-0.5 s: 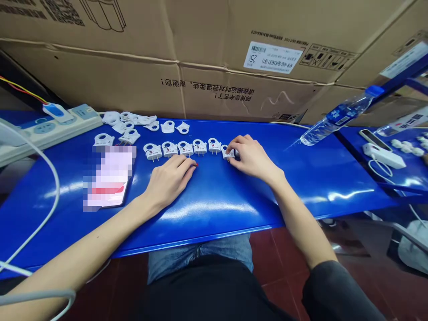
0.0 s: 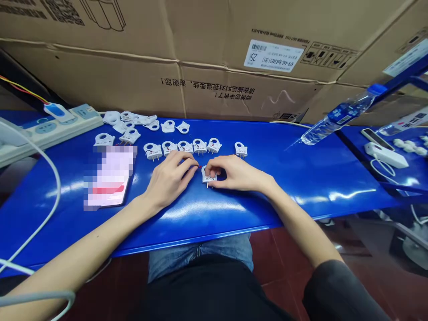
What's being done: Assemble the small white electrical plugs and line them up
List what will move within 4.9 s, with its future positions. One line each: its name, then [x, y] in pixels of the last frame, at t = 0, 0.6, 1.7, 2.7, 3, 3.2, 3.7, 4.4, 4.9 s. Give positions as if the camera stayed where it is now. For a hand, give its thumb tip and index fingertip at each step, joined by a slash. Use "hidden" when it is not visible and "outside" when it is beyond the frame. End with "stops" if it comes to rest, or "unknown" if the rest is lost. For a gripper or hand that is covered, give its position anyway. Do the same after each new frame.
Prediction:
small white plug with ring top: [209, 175] [210, 176] [211, 175] [210, 174] [212, 172] [222, 152] [227, 146] stops
small white plug with ring top: [241, 150] [241, 150] [241, 150] [241, 150] [241, 150] [241, 150] [241, 150] [242, 150] [211, 168]
left hand: [195, 167]/[198, 165] [199, 170]/[201, 169] [203, 176]/[207, 175] [188, 166]/[190, 165] [187, 172]/[188, 167] [188, 172]/[190, 169] [190, 170]/[192, 170] [198, 174]/[200, 174] [193, 168]/[201, 158]
right hand: [210, 183]/[209, 179] [218, 151]/[216, 147] [217, 153]/[214, 149] [211, 182]/[203, 163] [215, 179]/[206, 160] [222, 158]/[222, 146] [227, 151]/[227, 141] [239, 159]/[236, 137] [212, 182]/[204, 154]

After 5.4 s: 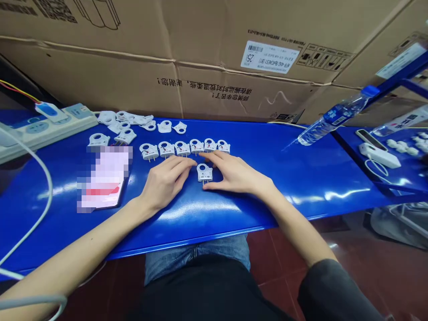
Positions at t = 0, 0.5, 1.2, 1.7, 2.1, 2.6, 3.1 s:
left hand: [189, 168]/[197, 166] [195, 173]/[199, 171] stops
right hand: [203, 187]/[196, 155] [205, 187]/[198, 159] [203, 185]/[197, 163] [203, 185]/[197, 162] [203, 184]/[197, 162] [202, 184]/[197, 163] [207, 179]/[200, 160]

